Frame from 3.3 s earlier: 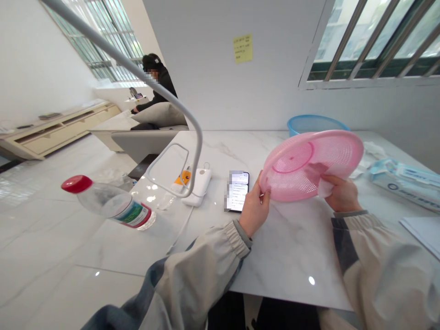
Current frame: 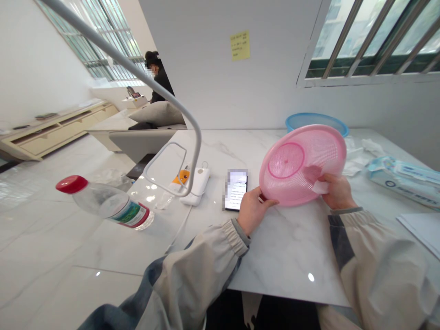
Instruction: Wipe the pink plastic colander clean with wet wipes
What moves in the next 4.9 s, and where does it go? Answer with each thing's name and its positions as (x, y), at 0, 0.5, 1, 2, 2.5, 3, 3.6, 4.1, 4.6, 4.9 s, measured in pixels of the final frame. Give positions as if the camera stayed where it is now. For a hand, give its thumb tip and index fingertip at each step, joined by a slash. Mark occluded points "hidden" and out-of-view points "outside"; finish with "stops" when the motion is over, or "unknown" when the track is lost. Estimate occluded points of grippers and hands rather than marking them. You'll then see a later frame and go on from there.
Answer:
pink plastic colander: (302, 166) (304, 161) (306, 155) (316, 158) (317, 164) (316, 166) (304, 164) (315, 156) (331, 159) (334, 154)
white wet wipe: (320, 186) (315, 186) (310, 187) (311, 185) (324, 180) (324, 179) (318, 181) stops
left hand: (280, 201)/(271, 200) (282, 202)/(275, 201) (284, 200)/(278, 201) (283, 199)/(276, 204) (266, 182)/(262, 183) (263, 182)/(259, 184) (274, 190)/(263, 194) (288, 201)/(280, 202) (279, 202)/(274, 186) (275, 205)/(270, 183)
right hand: (318, 178)/(320, 171) (311, 178)/(313, 167) (305, 179)/(313, 172) (307, 176)/(312, 166) (324, 169)/(336, 164) (323, 170)/(334, 163) (315, 172)/(320, 166) unknown

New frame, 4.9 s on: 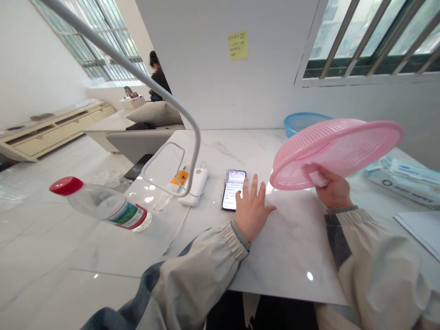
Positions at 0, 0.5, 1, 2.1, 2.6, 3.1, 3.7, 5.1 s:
pink plastic colander: (331, 154) (326, 156) (316, 159) (324, 157) (309, 155) (305, 156) (301, 157) (286, 160)
white wet wipe: (318, 178) (315, 179) hidden (307, 187) (304, 186) (306, 184) (301, 181) (297, 184)
left hand: (273, 205)/(268, 183) (279, 194)/(273, 191) (288, 205)/(281, 206) (288, 206)/(278, 211) (287, 204)/(280, 209) (286, 203)/(280, 208) (280, 200)/(280, 203) (275, 195)/(268, 203)

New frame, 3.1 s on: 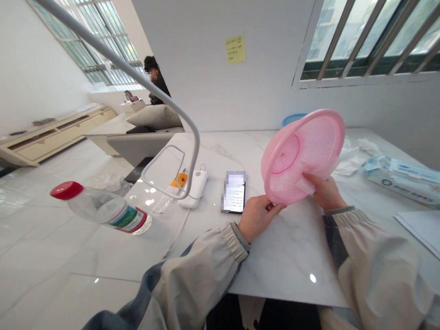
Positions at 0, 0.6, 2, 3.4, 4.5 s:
pink plastic colander: (303, 157) (299, 158) (285, 161) (286, 164) (305, 155)
white wet wipe: (305, 185) (300, 182) (296, 185) (303, 183) (305, 189)
left hand: (286, 205)/(280, 209) (279, 202)/(279, 204) (274, 197)/(267, 205) (271, 194)/(265, 203) (278, 197)/(273, 206)
right hand: (302, 172)/(305, 167) (307, 168)/(311, 179) (303, 183)/(300, 183) (311, 178)/(312, 185) (297, 179)/(299, 171)

